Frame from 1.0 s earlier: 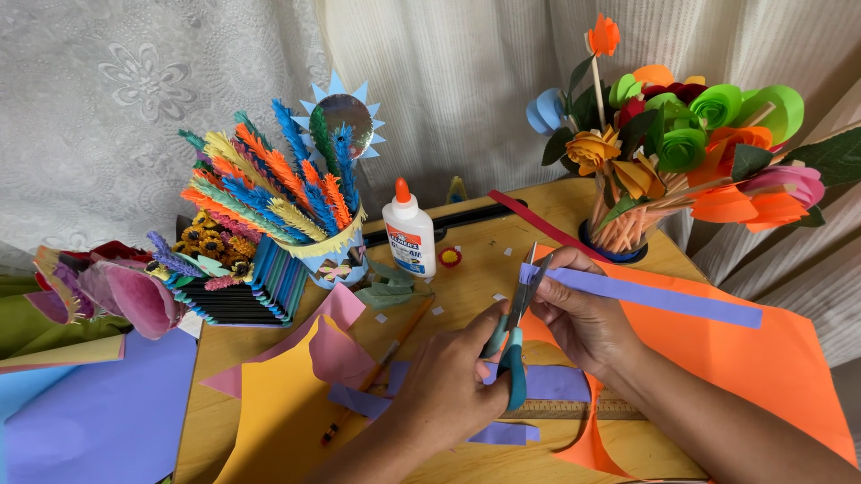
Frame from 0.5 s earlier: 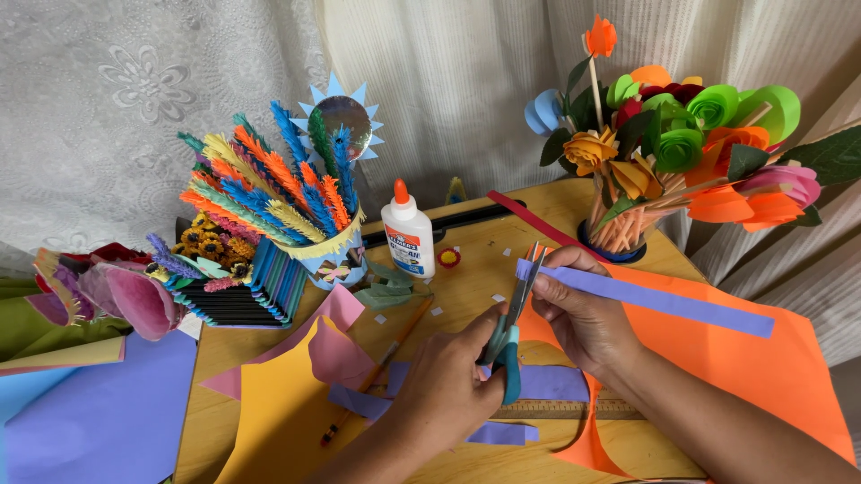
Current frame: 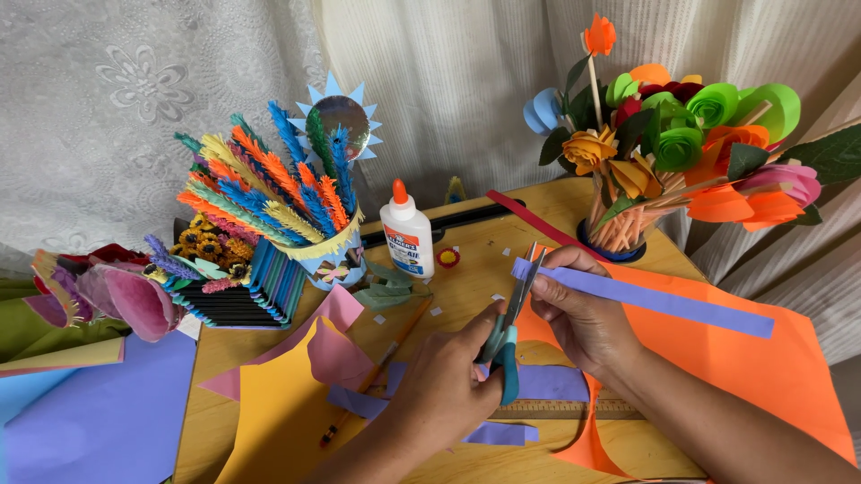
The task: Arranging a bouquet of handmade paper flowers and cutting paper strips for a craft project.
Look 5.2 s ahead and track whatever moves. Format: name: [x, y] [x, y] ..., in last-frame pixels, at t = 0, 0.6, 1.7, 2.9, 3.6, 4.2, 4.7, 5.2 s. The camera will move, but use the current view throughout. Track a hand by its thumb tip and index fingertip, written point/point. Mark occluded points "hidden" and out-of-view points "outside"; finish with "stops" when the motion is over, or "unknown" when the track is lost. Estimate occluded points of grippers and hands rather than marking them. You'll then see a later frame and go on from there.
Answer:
teal-handled scissors: [509, 327] [506, 324] [503, 326] [502, 325] [505, 320] [516, 310] stops
left hand: [500, 370]/[506, 302] [495, 367]/[501, 298] [506, 362]/[501, 301] [498, 369]/[504, 302] [500, 362]/[503, 293] [501, 352]/[528, 285] [501, 352]/[522, 286] [504, 350]/[515, 285]

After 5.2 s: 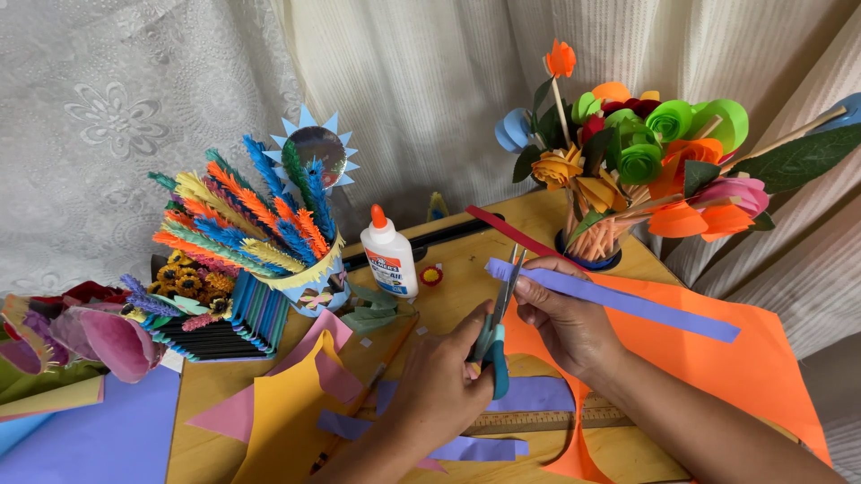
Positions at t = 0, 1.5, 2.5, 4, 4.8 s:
long purple paper strip: [612, 298] [609, 296] [603, 297] [593, 283] [592, 279]

